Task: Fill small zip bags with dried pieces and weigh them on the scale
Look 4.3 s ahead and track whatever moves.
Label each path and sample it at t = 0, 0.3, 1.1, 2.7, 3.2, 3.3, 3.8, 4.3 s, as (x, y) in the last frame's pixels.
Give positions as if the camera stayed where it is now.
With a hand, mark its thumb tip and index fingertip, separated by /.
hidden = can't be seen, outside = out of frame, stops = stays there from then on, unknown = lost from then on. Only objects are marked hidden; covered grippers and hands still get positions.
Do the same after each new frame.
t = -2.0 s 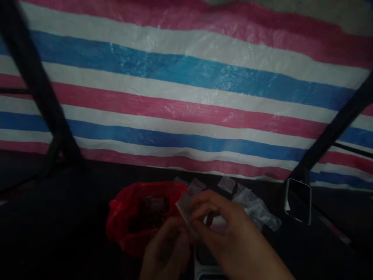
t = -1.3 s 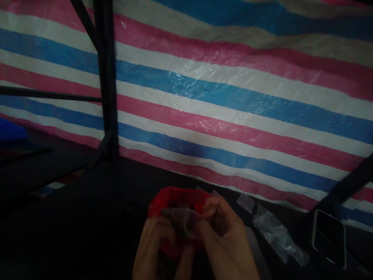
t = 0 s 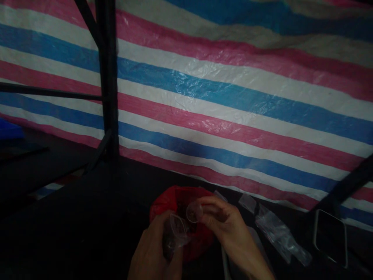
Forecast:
small clear zip bag: (175, 236) (189, 234) (183, 224) (257, 252) (256, 249) (254, 250) (240, 237) (224, 233)
small clear plastic scoop cup: (194, 212) (197, 221) (182, 204) stops
left hand: (172, 236)/(174, 216) (189, 232)/(189, 216) (186, 220)/(174, 205) unknown
right hand: (195, 217)/(193, 205) (208, 231)/(192, 221) (195, 223)/(190, 218) (284, 206)/(275, 204) (262, 228)/(257, 230) (260, 233)/(259, 238) (244, 224)/(244, 222) (228, 217)/(231, 215)

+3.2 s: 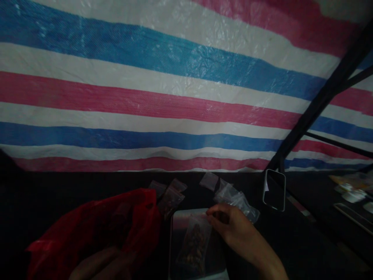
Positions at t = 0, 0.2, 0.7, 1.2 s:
small clear zip bag: (195, 244) (194, 245) (164, 248) (138, 255)
right hand: (207, 214)/(204, 217) (206, 219)/(205, 225) (171, 230)/(172, 226) (147, 229)/(152, 226)

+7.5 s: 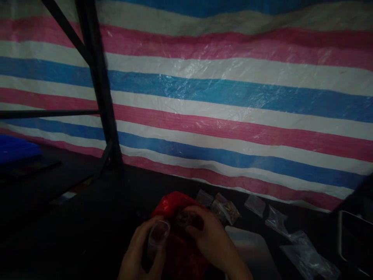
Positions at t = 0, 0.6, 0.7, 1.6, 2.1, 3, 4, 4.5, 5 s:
small clear zip bag: hidden (171, 236) (170, 236) (151, 237) (152, 237) (172, 241) (145, 236) (152, 244) (159, 252)
small clear plastic scoop cup: (185, 220) (177, 228) (176, 229) hidden hidden (175, 229) hidden hidden (192, 233)
right hand: (189, 230)/(179, 213) (187, 234)/(161, 230) (185, 232)/(161, 227) (195, 230)/(179, 220) (192, 239)/(177, 225) (186, 237)/(160, 230) (201, 233)/(185, 222) (205, 249)/(185, 236) (201, 247)/(184, 234)

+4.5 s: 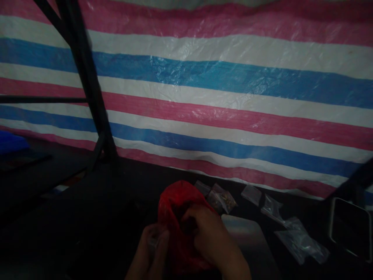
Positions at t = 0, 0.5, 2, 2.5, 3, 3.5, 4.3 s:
small clear zip bag: (148, 233) (155, 241) (158, 225) (156, 223) (176, 227) (220, 239) (253, 250)
small clear plastic scoop cup: hidden (188, 222) (186, 212) hidden hidden hidden (199, 217)
right hand: (201, 236)/(181, 225) (197, 234)/(180, 222) (196, 220)/(180, 205) (170, 230)/(163, 231) (202, 207)/(197, 219) (230, 237)/(224, 242) (273, 208)/(261, 203)

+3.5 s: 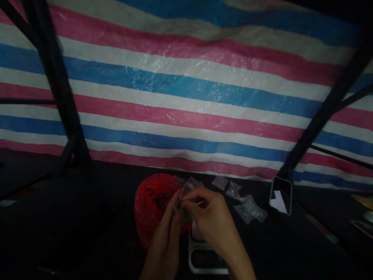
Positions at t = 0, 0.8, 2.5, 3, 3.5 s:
small clear zip bag: (181, 208) (211, 218) (168, 206) (156, 205) (155, 206)
left hand: (177, 210)/(180, 194) (154, 223)/(163, 212) (174, 225)/(172, 211) (156, 220)/(156, 214) unknown
right hand: (185, 201)/(180, 205) (225, 185)/(220, 185) (173, 190)/(168, 187) (158, 191)/(152, 191) (156, 195)/(150, 196)

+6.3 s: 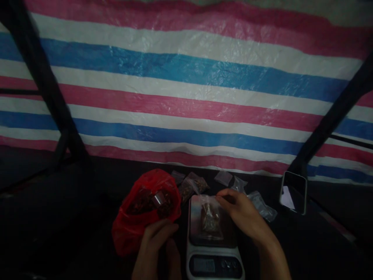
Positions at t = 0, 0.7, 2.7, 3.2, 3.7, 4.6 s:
small clear zip bag: (211, 219) (150, 202) (207, 219) (207, 219) (202, 219) (169, 213)
right hand: (217, 197)/(214, 201) (150, 187)/(144, 185) (226, 185)/(220, 187) (222, 193)/(218, 198) (211, 196)/(208, 201) (169, 197)/(169, 188)

